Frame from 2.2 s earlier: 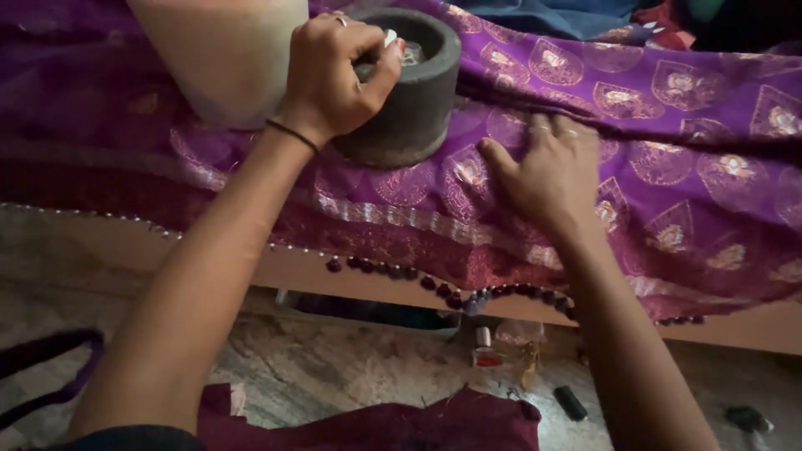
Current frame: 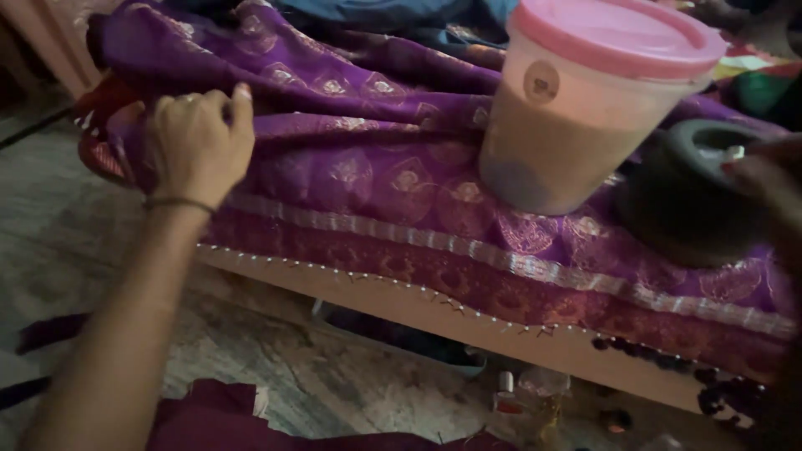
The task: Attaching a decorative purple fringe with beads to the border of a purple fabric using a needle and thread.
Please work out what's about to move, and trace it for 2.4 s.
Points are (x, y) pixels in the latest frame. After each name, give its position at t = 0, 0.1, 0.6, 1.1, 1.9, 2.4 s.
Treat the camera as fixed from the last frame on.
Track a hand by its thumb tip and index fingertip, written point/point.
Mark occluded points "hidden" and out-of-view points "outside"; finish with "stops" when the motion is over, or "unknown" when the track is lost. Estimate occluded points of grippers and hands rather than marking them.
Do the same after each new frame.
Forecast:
purple sari with gold pattern and beaded border: (514, 238) (502, 239) (521, 245) (481, 242) (500, 210) (515, 205)
plastic container with pink lid: (583, 103) (582, 112) (569, 126) (477, 108) (458, 87) (423, 56)
left hand: (239, 84)/(228, 105) (257, 107)/(237, 124) (283, 58)/(265, 48) (265, 65)/(264, 63) (433, 59)/outside (426, 19)/outside
right hand: (711, 224)/(739, 158) (632, 206)/(667, 145) (612, 220)/(624, 185) (466, 179)/(542, 95) (484, 218)/(477, 201) (442, 168)/(451, 164)

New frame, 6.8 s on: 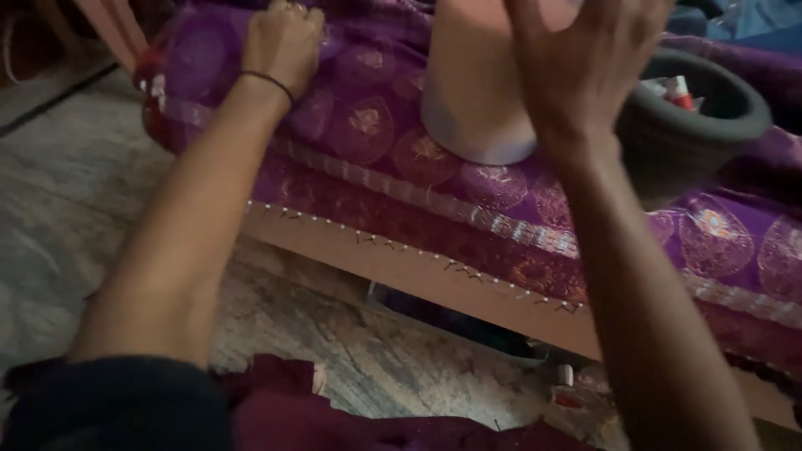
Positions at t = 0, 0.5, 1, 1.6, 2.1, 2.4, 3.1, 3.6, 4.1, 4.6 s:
purple sari with gold pattern and beaded border: (489, 194) (483, 188) (489, 203) (507, 183) (494, 172) (494, 182) (519, 194) (516, 186) (507, 183) (515, 180)
plastic container with pink lid: hidden (484, 85) (533, 136) (588, 194) stops
left hand: (310, 25)/(309, 26) (410, 77)/(405, 82) (401, 79)/(395, 58) (436, 314)/(441, 316) (622, 307)/(616, 300) (611, 324)/(607, 317) (631, 322)/(641, 311) (640, 330)/(648, 330) (632, 324)/(632, 327) (663, 339)/(668, 336)

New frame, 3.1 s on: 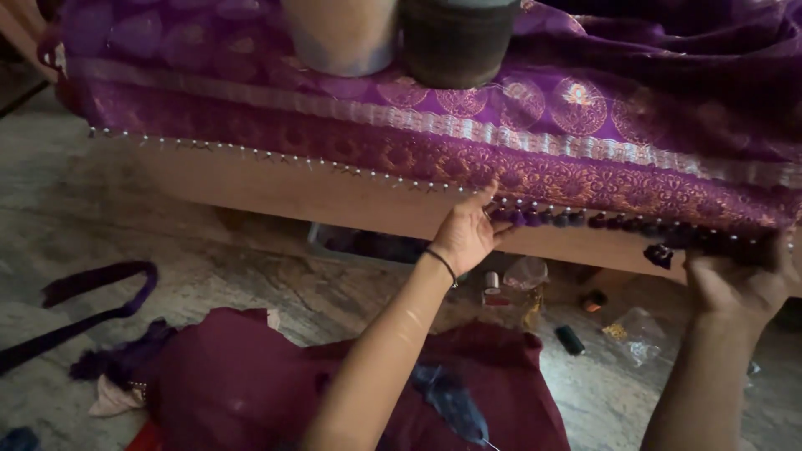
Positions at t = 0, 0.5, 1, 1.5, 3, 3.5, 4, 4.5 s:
left hand: (489, 186)/(507, 186) (508, 200)/(518, 203) (512, 204)/(514, 209) (527, 205)/(535, 205) (524, 207)/(540, 210) (531, 209)/(538, 213) (549, 217)/(534, 224) (522, 202)/(559, 217)
right hand: (791, 229)/(772, 193) (785, 235)/(768, 203) (790, 227)/(771, 200) (792, 224)/(775, 196) (777, 224)/(765, 204) (775, 227)/(767, 208) (772, 226)/(761, 204) (768, 226)/(763, 207)

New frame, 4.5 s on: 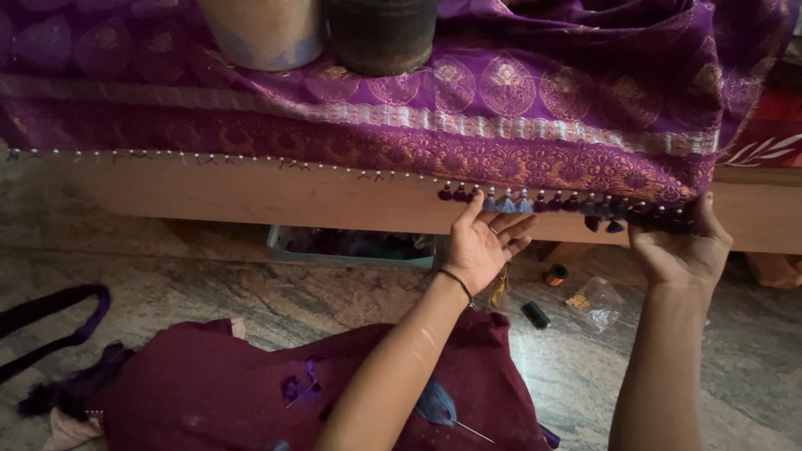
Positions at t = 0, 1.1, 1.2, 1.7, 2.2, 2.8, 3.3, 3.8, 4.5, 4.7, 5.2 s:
purple sari with gold pattern and beaded border: (345, 105) (345, 105) (341, 102) (338, 97) (336, 101) (337, 97) (342, 93) (343, 97) (386, 133) stops
needle with large blue thread bundle: (435, 403) (435, 403) (435, 403) (435, 403) (435, 403) (435, 403) (435, 403) (435, 403) (435, 403) (435, 403) (415, 345)
left hand: (479, 191)/(516, 202) (520, 202)/(524, 204) (516, 198)/(529, 200) (523, 203)/(527, 203) (526, 199)/(529, 201) (544, 206)/(544, 207) (518, 192)/(553, 196) (527, 186)/(560, 196) (511, 238)/(519, 243) (453, 260)/(455, 265) (365, 278)/(370, 279)
right hand: (709, 194)/(703, 177) (708, 195)/(699, 175) (708, 194)/(698, 174) (714, 192)/(701, 172) (713, 192)/(699, 171) (707, 192)/(693, 173) (706, 189)/(691, 169) (707, 190)/(692, 169) (607, 255)/(609, 241) (510, 387)/(506, 382) (480, 342)/(492, 351)

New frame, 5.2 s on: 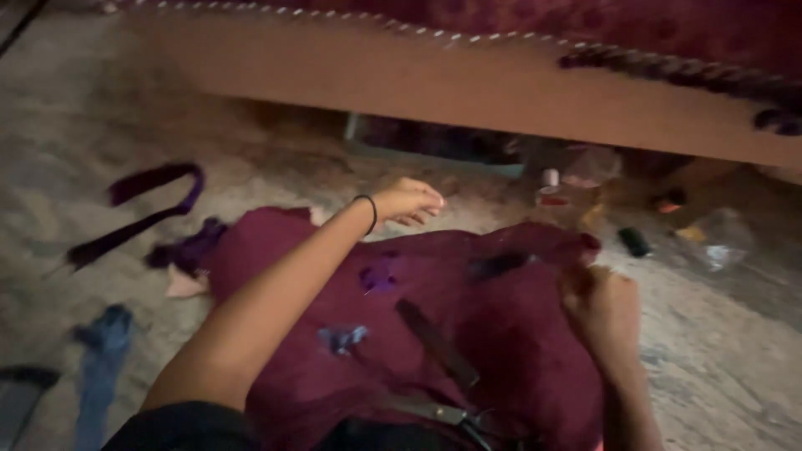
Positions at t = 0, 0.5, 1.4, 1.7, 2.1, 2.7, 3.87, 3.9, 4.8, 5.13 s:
purple sari with gold pattern and beaded border: (551, 18) (551, 18) (551, 18) (551, 18) (551, 18) (551, 18) outside outside outside outside
needle with large blue thread bundle: (501, 264) (289, 322) (267, 279) stops
needle with small blue thread tuft: (341, 338) (341, 338) (318, 350) (284, 388) (284, 388) (284, 388) hidden hidden hidden hidden
needle with purple thread tuft: (378, 274) (378, 274) (378, 274) (378, 274) (364, 284) (457, 222) (526, 184) (525, 184) (500, 139) (500, 140)
left hand: (439, 202)/(441, 204) (358, 187)/(362, 189) (362, 193)/(365, 195) (364, 195)/(368, 196) (376, 199)/(379, 201) (477, 194)/(491, 209) (507, 93)/(500, 91) (507, 93)/(501, 92) (491, 114)/(494, 118) (493, 114)/(494, 119)
right hand: (559, 274)/(571, 284) (298, 390)/(285, 376) (324, 385)/(333, 379) (382, 315)/(378, 306) (381, 307)/(375, 294) (491, 196)/(484, 196) (555, 153)/(553, 155) (553, 153)/(552, 154) (510, 117)/(505, 114) (510, 118)/(504, 116)

